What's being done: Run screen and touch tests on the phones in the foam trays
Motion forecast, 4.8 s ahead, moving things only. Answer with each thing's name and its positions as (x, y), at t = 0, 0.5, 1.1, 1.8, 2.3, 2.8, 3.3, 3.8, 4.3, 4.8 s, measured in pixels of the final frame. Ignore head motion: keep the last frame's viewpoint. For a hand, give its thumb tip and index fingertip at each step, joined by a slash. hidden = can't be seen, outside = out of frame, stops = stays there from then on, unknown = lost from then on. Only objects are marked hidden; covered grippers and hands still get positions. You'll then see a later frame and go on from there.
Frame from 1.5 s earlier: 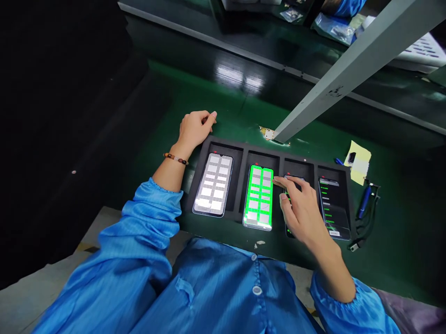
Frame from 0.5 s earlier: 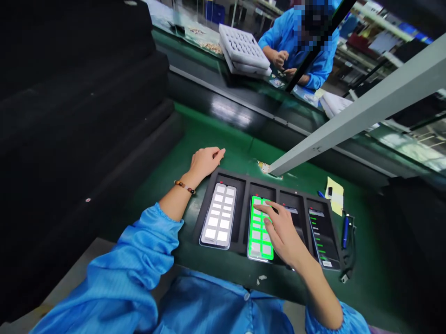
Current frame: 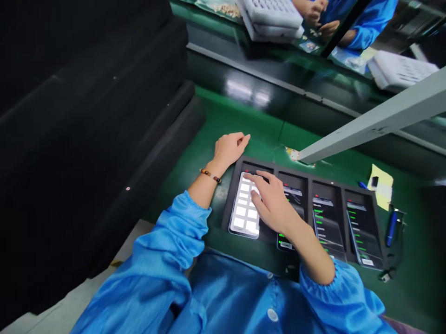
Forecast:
right hand: (254, 192)/(242, 177) (249, 211)/(233, 193) (252, 260)/(232, 236) (274, 218)/(259, 200) (266, 190)/(254, 176) (264, 190)/(250, 176) (263, 245)/(243, 224) (251, 240)/(232, 222) (262, 228)/(244, 207) (274, 223)/(259, 205)

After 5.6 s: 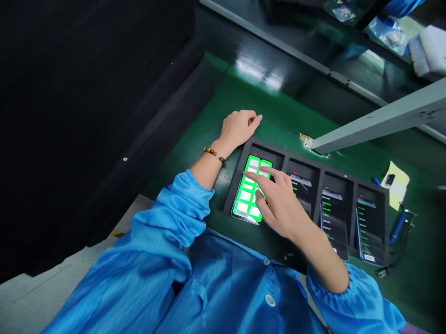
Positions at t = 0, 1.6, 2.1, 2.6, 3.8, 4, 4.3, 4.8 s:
black foam tray with four slots: (315, 204) (315, 208) (312, 211) (320, 213) stops
left hand: (262, 115)/(255, 130) (246, 155)/(244, 145) outside unknown
right hand: (261, 194)/(246, 175) (410, 254)/(393, 236) (410, 257)/(395, 237) (395, 255)/(386, 234) (402, 276)/(386, 256) (404, 268)/(385, 252) (357, 253)/(344, 239) (386, 251)/(368, 233)

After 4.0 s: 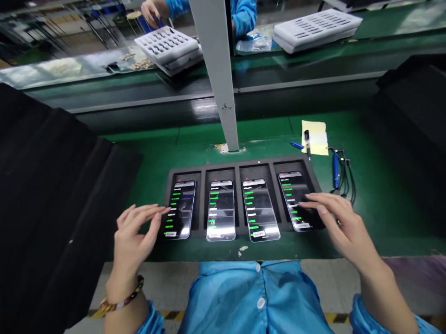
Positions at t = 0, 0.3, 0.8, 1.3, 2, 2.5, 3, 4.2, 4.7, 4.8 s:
left hand: (161, 217)/(166, 212) (169, 221)/(175, 217) (208, 220)/(218, 211) (235, 219)/(245, 206) (209, 208)/(221, 201) (169, 213)/(182, 209) (200, 218)/(212, 210) (185, 209)/(197, 194) (167, 211)/(178, 196) (165, 212)/(177, 195)
right hand: (318, 212)/(304, 207) (277, 221)/(263, 214) (296, 205)/(281, 198) (314, 196)/(297, 186) (306, 197)/(290, 187) (270, 198)/(258, 190) (322, 209)/(305, 201) (315, 195)/(299, 185) unknown

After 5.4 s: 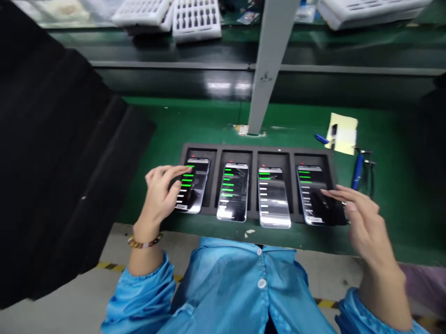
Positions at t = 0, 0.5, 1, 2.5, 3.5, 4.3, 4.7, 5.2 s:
smartphone: (192, 185) (192, 185) (192, 185) (192, 185) (192, 185) (193, 185) (195, 183) (190, 196)
left hand: (181, 179)/(190, 169) (185, 185)/(192, 170) (170, 198)/(178, 187) (182, 196)/(189, 181) (200, 211)/(190, 188) (196, 213)/(194, 189) (196, 181)/(196, 159) (192, 227)/(191, 186)
right hand: (348, 204)/(328, 194) (312, 200)/(296, 186) (252, 218)/(234, 205) (256, 201)/(242, 188) (302, 218)/(322, 205) (235, 220)/(228, 212) (240, 219)/(226, 220) (237, 218)/(222, 219)

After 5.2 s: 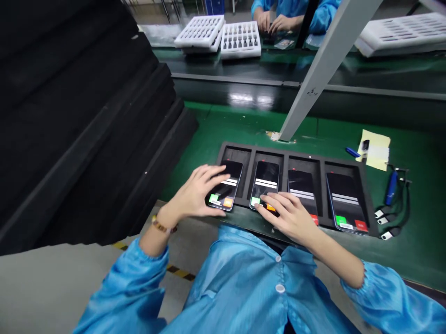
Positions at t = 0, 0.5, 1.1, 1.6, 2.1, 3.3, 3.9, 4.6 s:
smartphone: (226, 185) (226, 170) (228, 182) stops
smartphone: (266, 185) (274, 172) (265, 184) stops
smartphone: (303, 194) (303, 194) (303, 194) (309, 193) (315, 195) (304, 196) stops
smartphone: (346, 201) (346, 201) (346, 201) (355, 200) (348, 193) (341, 198) stops
left hand: (227, 212)/(231, 175) (226, 182)/(218, 143) (228, 212)/(230, 190) (295, 207)/(329, 203) (300, 211)/(329, 211) (211, 208)/(216, 199) (221, 195)/(216, 168) (210, 191)/(214, 182)
right hand: (270, 209)/(257, 207) (279, 184)/(273, 167) (284, 229)/(284, 215) (358, 224)/(381, 218) (355, 217)/(374, 209) (273, 215)/(261, 199) (355, 212)/(345, 195) (279, 213)/(265, 199)

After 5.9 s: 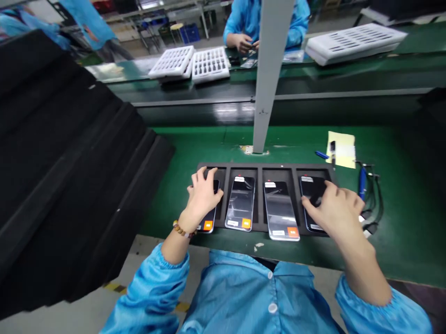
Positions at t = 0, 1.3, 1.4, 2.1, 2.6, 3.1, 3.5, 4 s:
left hand: (218, 189)/(217, 170) (218, 192)/(213, 170) (217, 193)/(215, 171) (253, 190)/(256, 166) (249, 189)/(253, 170) (249, 190)/(253, 172) (200, 196)/(191, 181) (204, 226)/(187, 192)
right hand: (306, 195)/(327, 182) (302, 198)/(317, 183) (283, 203)/(296, 185) (270, 201)/(288, 188) (269, 200)/(286, 193) (268, 200)/(285, 192) (340, 208)/(351, 193) (292, 234)/(305, 203)

